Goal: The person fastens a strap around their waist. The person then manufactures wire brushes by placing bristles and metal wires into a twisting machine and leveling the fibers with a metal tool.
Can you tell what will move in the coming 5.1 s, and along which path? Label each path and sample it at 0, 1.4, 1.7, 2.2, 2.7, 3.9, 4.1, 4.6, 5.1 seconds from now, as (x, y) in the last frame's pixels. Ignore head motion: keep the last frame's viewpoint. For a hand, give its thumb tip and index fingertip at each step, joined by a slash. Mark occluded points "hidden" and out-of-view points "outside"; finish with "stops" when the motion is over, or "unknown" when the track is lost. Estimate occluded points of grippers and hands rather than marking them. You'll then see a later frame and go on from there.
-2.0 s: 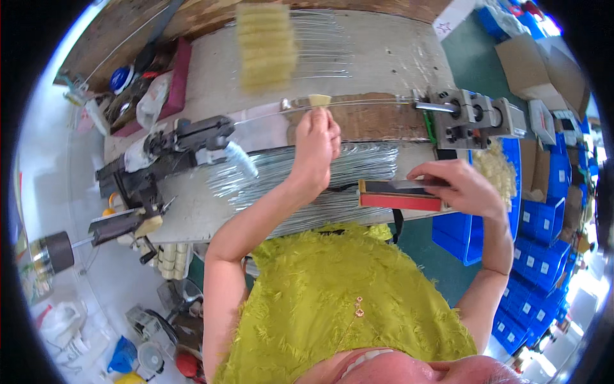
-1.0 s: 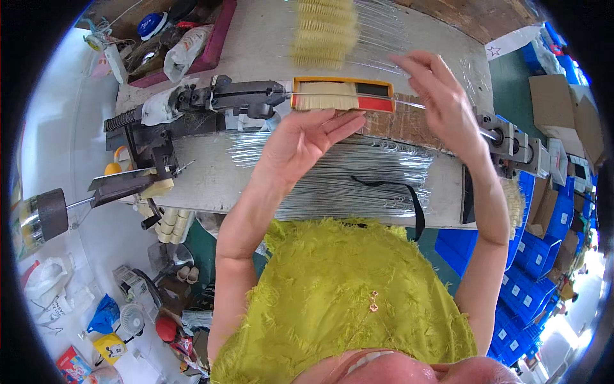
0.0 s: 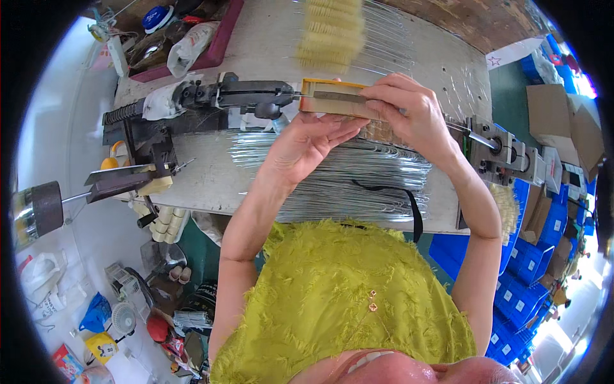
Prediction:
red and black bristle tray: (347, 101) (348, 102) (349, 108) (342, 120) stops
flat metal leveling tool: (351, 98) (384, 104) (387, 108) (417, 172) (450, 170) (380, 77) (430, 54) (316, 127) (318, 115)
clamp lever with pale blue wrapped handle: (280, 125) (280, 125) (280, 125) (280, 125) (280, 125) (280, 125) (280, 125) (280, 125) (295, 149)
bunch of cream bristles: (341, 102) (345, 102) (347, 106) (361, 100) (361, 100) (334, 63) (348, 9) hidden hidden
folded metal wire: (403, 111) (403, 111) (403, 111) (403, 111) (403, 111) (366, 75) (393, 36) hidden hidden
folded metal wire: hidden hidden hidden hidden hidden (351, 124) (413, 101) (407, 110) (405, 113)
left hand: (340, 120)/(342, 89) (335, 119)/(345, 89) (331, 121)/(348, 100) (293, 145)/(307, 138) (173, 204)/(171, 199) (331, 128)/(336, 122) (398, 104)/(397, 101) (294, 142)/(303, 133) (299, 116)/(313, 120)
right hand: (378, 105)/(373, 92) (406, 158)/(393, 108) (405, 165)/(395, 111) (426, 177)/(428, 162) (435, 176)/(432, 177) (400, 88)/(399, 84) (423, 69)/(422, 62) (337, 115)/(323, 98) (337, 105)/(319, 96)

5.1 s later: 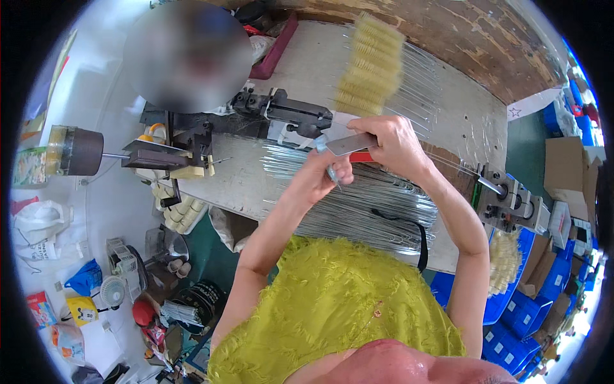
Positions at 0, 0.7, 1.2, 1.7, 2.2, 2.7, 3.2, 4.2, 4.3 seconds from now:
red and black bristle tray: (362, 156) (362, 156) (451, 229) (404, 127) (392, 137) (378, 130) (383, 134) (378, 130) (377, 130)
flat metal leveling tool: (351, 144) (381, 154) (452, 226) (422, 123) (407, 112) (362, 143) (391, 135) (369, 141) (369, 138)
clamp lever with pale blue wrapped handle: (329, 168) (321, 149) stops
bunch of cream bristles: hidden (214, 162) (454, 173) (369, 127) (368, 131) (364, 130) (376, 136) (374, 129) (374, 128)
left hand: (335, 142)/(346, 148) (217, 167)/(222, 176) (446, 178)/(436, 182) (370, 134)/(374, 147) (378, 141)/(392, 143) (366, 153)/(380, 134) (370, 152)/(380, 130) (367, 157)/(376, 131) (368, 157)/(376, 130)
right hand: (369, 138)/(355, 127) (405, 156)/(397, 135) (464, 237)/(456, 217) (425, 130)/(418, 109) (406, 141)/(395, 128) (388, 155)/(381, 146) (416, 145)/(412, 133) (394, 149)/(393, 135) (394, 148)/(393, 133)

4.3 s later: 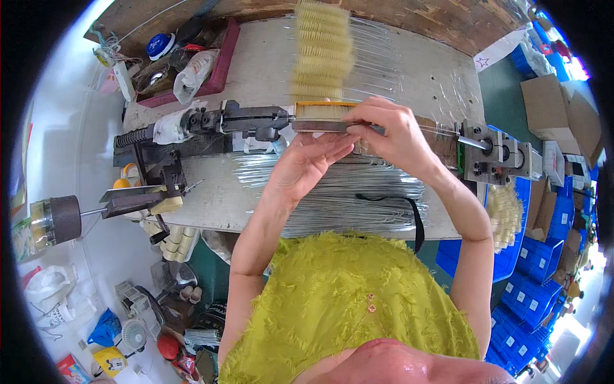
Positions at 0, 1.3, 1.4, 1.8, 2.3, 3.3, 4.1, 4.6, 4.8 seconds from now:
red and black bristle tray: (334, 115) (342, 128) (344, 128) (346, 135) stops
flat metal leveling tool: (328, 126) (382, 121) (385, 114) (423, 179) (427, 174) (556, 264) (376, 175) (335, 162) (312, 145)
bunch of cream bristles: (331, 114) (344, 121) (347, 120) (360, 121) (360, 121) (360, 121) hidden hidden hidden
folded metal wire: hidden hidden hidden hidden hidden (488, 192) (394, 112) (357, 122) (390, 123)
left hand: (332, 145)/(336, 115) (328, 141)/(342, 121) (331, 141)/(344, 124) (214, 195)/(218, 196) (249, 196)/(244, 186) (420, 203)/(430, 165) (375, 111)/(379, 106) (303, 144)/(312, 136) (298, 167)/(305, 169)
right hand: (356, 129)/(351, 114) (399, 172)/(388, 124) (403, 170)/(395, 122) (422, 190)/(428, 181) (421, 187)/(428, 183) (536, 204)/(537, 198) (394, 153)/(389, 140) (363, 146)/(353, 128) (332, 131)/(315, 117)

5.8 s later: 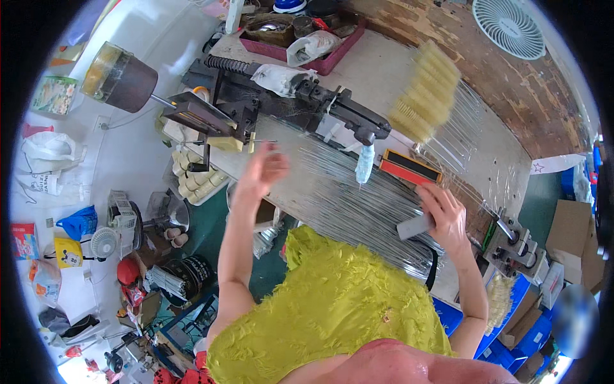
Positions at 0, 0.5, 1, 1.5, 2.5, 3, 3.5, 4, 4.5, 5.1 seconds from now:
red and black bristle tray: (411, 169) (431, 193) (467, 262) (427, 160) (430, 156) (429, 156) (427, 156) stops
flat metal leveling tool: (415, 227) (429, 208) (476, 267) (445, 148) (421, 151) (421, 154) (427, 154) (430, 158) (491, 198) (444, 173)
bunch of cream bristles: (252, 143) (377, 167) (438, 161) (407, 151) (409, 152) (415, 156) stops
left hand: (279, 144)/(286, 149) (369, 176)/(354, 189) (439, 170)/(435, 181) (404, 155)/(410, 168) (413, 173)/(420, 148) (412, 175)/(419, 151) (411, 174)/(421, 154) (409, 170)/(417, 142) (401, 136)/(415, 136) (397, 168)/(418, 138)
right hand: (422, 207)/(419, 186) (447, 221)/(449, 204) (481, 271)/(476, 247) (442, 167)/(436, 148) (438, 165)/(437, 152) (439, 167)/(437, 156) (441, 172)/(441, 158) (448, 169)/(445, 158) (486, 229)/(500, 200) (441, 225)/(456, 182)

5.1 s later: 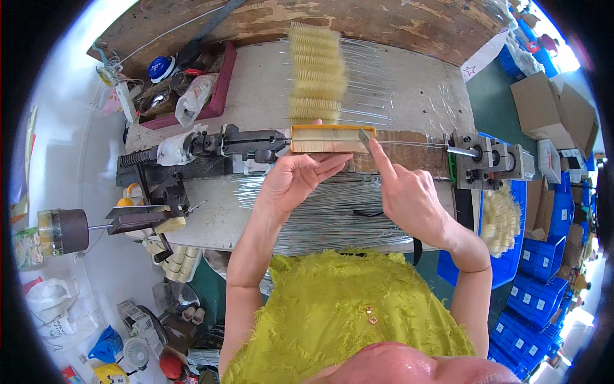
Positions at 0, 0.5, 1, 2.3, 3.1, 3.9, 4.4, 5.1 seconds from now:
red and black bristle tray: (333, 139) (335, 146) (343, 151) stops
flat metal leveling tool: (366, 140) (373, 141) (415, 186) (445, 195) (338, 101) (307, 171) (310, 155) (335, 157)
black strap: (416, 246) (416, 246) (416, 246) (416, 246) (416, 246) (416, 246) (416, 246) (445, 278)
clamp lever with pale blue wrapped handle: (278, 167) (278, 167) (278, 167) (236, 181) (292, 183) (283, 177) (297, 183) (280, 171)
bunch of cream bristles: (332, 141) (335, 142) (346, 137) (346, 137) (316, 114) hidden hidden hidden
folded metal wire: (379, 142) (379, 142) (379, 142) (379, 142) (350, 118) hidden hidden hidden
folded metal wire: hidden hidden hidden hidden (312, 139) (381, 139) (379, 142) (366, 141)
left hand: (316, 165)/(325, 122) (315, 169)/(333, 138) (292, 182)/(304, 169) (210, 195)/(247, 174) (295, 149)/(300, 140) (291, 180)/(296, 171) (285, 158)/(303, 159) (191, 209)/(201, 212)
right hand: (392, 190)/(381, 141) (392, 191)/(380, 142) (418, 193)/(417, 174) (444, 188)/(438, 189) (356, 108)/(352, 102) (329, 155)/(313, 138) (325, 152)/(306, 139) (446, 272)/(455, 270)

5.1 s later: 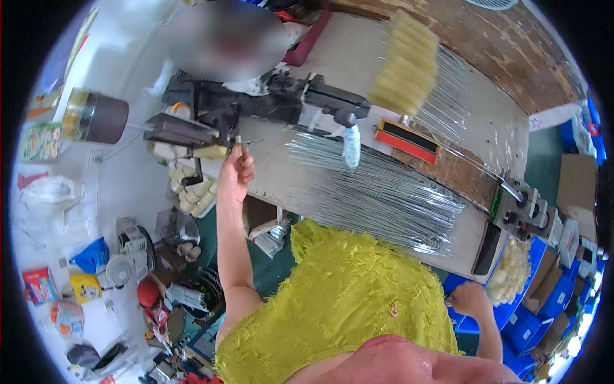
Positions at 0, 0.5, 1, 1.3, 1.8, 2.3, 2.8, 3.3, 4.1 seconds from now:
red and black bristle tray: (408, 141) (432, 142) (492, 215) (433, 131) (449, 129) (442, 123) stops
flat metal leveling tool: (398, 146) (409, 153) (490, 209) (432, 126) (441, 111) (393, 128) (413, 127) (417, 131) (400, 134)
bunch of cream bristles: (238, 143) (431, 162) (411, 125) (392, 121) (394, 126) (395, 122) (403, 129) (405, 131) (405, 124)
left hand: (234, 145)/(244, 152) (418, 166)/(406, 181) (414, 135)/(415, 146) (391, 127)/(397, 141) (400, 134)/(413, 133) (396, 147)/(408, 126) (402, 148)/(408, 126) (400, 147)/(407, 127) (396, 147)/(404, 125)
right hand: (451, 296)/(459, 297) (430, 164)/(433, 151) (478, 218)/(473, 199) (433, 134)/(426, 116) (444, 137)/(439, 120) (421, 140)/(414, 126) (435, 142)/(431, 129) (441, 144)/(435, 132) (419, 147)/(415, 133)

